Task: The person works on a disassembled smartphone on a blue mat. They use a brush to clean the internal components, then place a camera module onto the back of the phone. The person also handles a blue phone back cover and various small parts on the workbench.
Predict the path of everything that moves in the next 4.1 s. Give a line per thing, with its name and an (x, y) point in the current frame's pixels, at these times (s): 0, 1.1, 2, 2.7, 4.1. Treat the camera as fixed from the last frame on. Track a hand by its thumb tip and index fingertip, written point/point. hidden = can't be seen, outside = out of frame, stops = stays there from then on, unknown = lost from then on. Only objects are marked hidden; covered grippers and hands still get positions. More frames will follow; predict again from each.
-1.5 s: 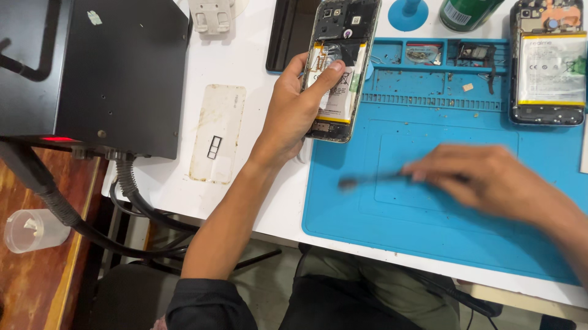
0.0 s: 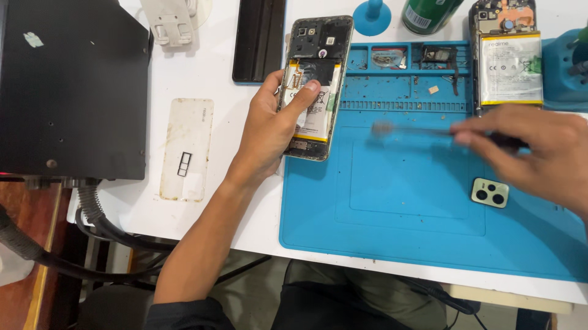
opened smartphone with exposed battery: (314, 88) (334, 99) (346, 103) (350, 103) (352, 104)
black toothbrush: (439, 133) (452, 109) (464, 214) (460, 169) (480, 146)
left hand: (314, 85)/(311, 74) (337, 96)/(332, 86) (343, 98)/(345, 88) (344, 98)/(346, 88) (346, 98)/(350, 88)
right hand: (462, 145)/(458, 131) (477, 127)/(473, 113) (494, 210)/(478, 205) (489, 170)/(476, 159) (519, 157)/(502, 144)

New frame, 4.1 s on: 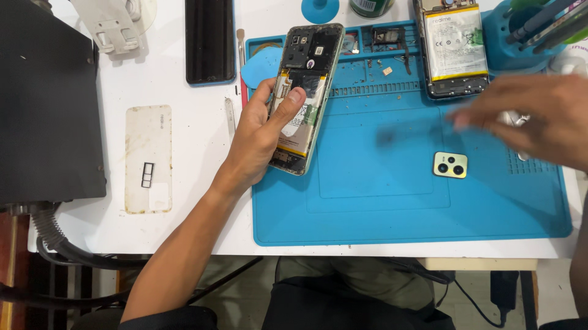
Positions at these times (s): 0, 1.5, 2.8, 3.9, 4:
opened smartphone with exposed battery: (305, 98) (309, 105) (370, 190) (409, 229) (409, 229)
black toothbrush: (436, 125) (399, 123) (487, 63) (398, 149) (401, 156)
left hand: (297, 92)/(303, 82) (305, 97)/(308, 87) (347, 232)/(362, 152) (382, 170)/(388, 149) (377, 180)/(388, 152)
right hand: (471, 132)/(456, 120) (419, 131)/(410, 114) (517, 112)/(506, 93) (469, 87)/(472, 99) (463, 88)/(472, 96)

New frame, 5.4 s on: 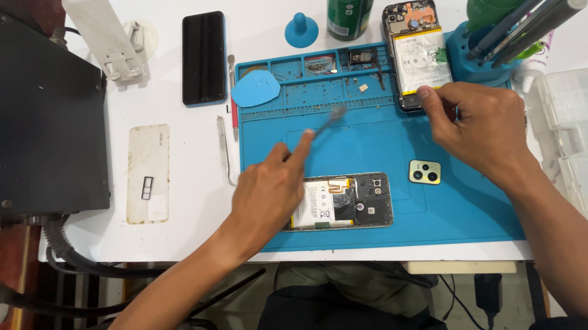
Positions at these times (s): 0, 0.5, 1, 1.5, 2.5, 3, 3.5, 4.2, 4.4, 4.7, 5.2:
black toothbrush: (317, 131) (313, 139) (293, 164) (278, 147) (287, 131) (270, 128) (282, 116) (314, 143) (315, 154) (307, 154) (307, 154)
left hand: (295, 167)/(305, 133) (290, 170)/(302, 137) (267, 186)/(283, 163) (257, 164)/(270, 146) (275, 162)/(281, 128) (255, 154)/(267, 126) (265, 143)/(279, 119) (291, 161)/(305, 143) (291, 170)/(307, 157) (289, 122)/(293, 103) (337, 65)/(341, 51)
right hand: (425, 94)/(437, 106) (416, 102)/(425, 110) (407, 116)/(409, 108) (407, 118)/(407, 110) (411, 102)/(411, 103) (410, 107)/(412, 106) (407, 110)/(411, 108) (405, 117)/(409, 111) (406, 116)/(405, 108) (391, 110)/(399, 107) (371, 63)/(375, 53)

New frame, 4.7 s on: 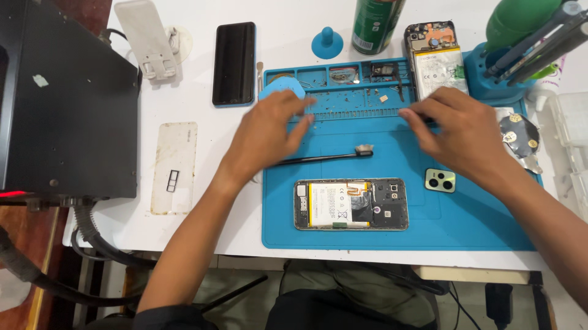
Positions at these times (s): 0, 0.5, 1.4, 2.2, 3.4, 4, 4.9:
light blue plastic pry pick: (283, 87) (283, 87) (283, 87) (283, 95) (300, 137) stops
small black phone module: (382, 71) (377, 70) (378, 63) (367, 74) (270, 78) (277, 81) (277, 81)
curved metal tweezers: (248, 130) (248, 130) (248, 130) (248, 130) (248, 130) (216, 136) (236, 84)
left hand: (310, 122)/(315, 105) (357, 72)/(361, 61) (372, 64)/(369, 57) (283, 96)/(278, 81) (240, 124)/(232, 122) (251, 105)/(238, 110) (268, 103)/(264, 93)
right hand: (406, 115)/(413, 113) (388, 72)/(392, 64) (386, 74)/(387, 58) (372, 88)/(374, 69) (275, 80)/(272, 71) (297, 119)/(308, 118) (316, 110)/(329, 115)

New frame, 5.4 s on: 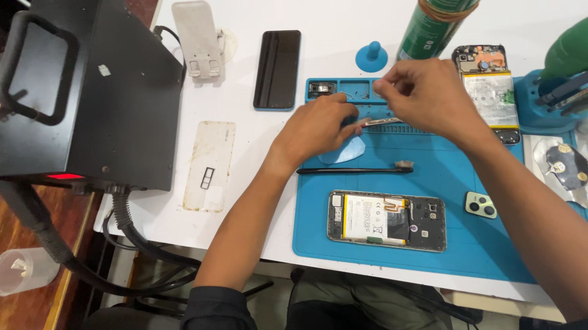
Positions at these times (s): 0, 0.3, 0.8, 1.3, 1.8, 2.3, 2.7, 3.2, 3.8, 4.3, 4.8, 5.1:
blue smartphone: (277, 70) (277, 70) (272, 69) (299, 53) (359, 95) (373, 138) (394, 104) (381, 116) (409, 135) (414, 121) (234, 165) (212, 170)
curved metal tweezers: (367, 124) (327, 148) stops
red-handled metal pry tool: (379, 121) (342, 138) stops
translucent phone back cover: (210, 165) (210, 165) (210, 165) (210, 165) (210, 165) (210, 165) (210, 165) (210, 165) (210, 165) (210, 165) (210, 165) (225, 136)
left hand: (360, 131)/(356, 119) (304, 83)/(291, 80) (282, 98)/(256, 94) (284, 60)/(289, 56) (311, 94)/(361, 87) (358, 89)/(387, 133) (356, 94)/(356, 85) (347, 98)/(404, 86) (406, 144)/(397, 139) (416, 183)/(376, 104) (254, 208)/(205, 165) (233, 207)/(188, 174)
right hand: (377, 85)/(385, 89) (331, 75)/(326, 81) (294, 88)/(297, 77) (298, 58)/(309, 71) (331, 118)/(322, 73) (360, 130)/(397, 100) (428, 97)/(427, 85) (366, 149)/(370, 89) (464, 78)/(446, 92) (446, 98)/(415, 92) (264, 172)/(254, 162) (254, 191)/(232, 175)

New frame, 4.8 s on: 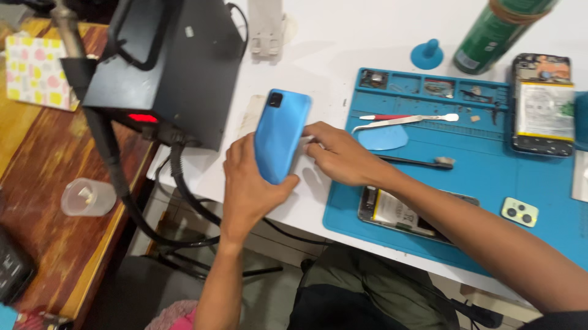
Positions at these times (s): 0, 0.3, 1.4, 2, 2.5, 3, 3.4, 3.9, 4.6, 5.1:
opened smartphone with exposed battery: (404, 215) (404, 215) (404, 215) (404, 215) (404, 215) (404, 215) (404, 215) (418, 218) (440, 139) (470, 144)
blue smartphone: (280, 136) (257, 140) (269, 129) (269, 136) stops
SIM card tray: hidden hidden (312, 147) (352, 136) (422, 120) (443, 121) (432, 117) (434, 123) (416, 106) (423, 101)
translucent phone back cover: (252, 115) (274, 109) (324, 132) stops
left hand: (292, 178)/(255, 131) (271, 176)/(236, 139) (302, 170)/(279, 142) (340, 153)/(339, 130) (411, 139)/(425, 123) (443, 118)/(449, 109) (422, 115)/(424, 110) (424, 120)/(429, 122) (412, 108)/(412, 112) (420, 103)/(421, 101)
right hand: (307, 146)/(298, 136) (293, 164)/(274, 147) (307, 160)/(319, 141) (353, 140)/(356, 130) (428, 136)/(426, 123) (454, 127)/(452, 115) (424, 256)/(408, 186) (436, 238)/(427, 206) (471, 139)/(522, 98) (498, 116)/(481, 101)

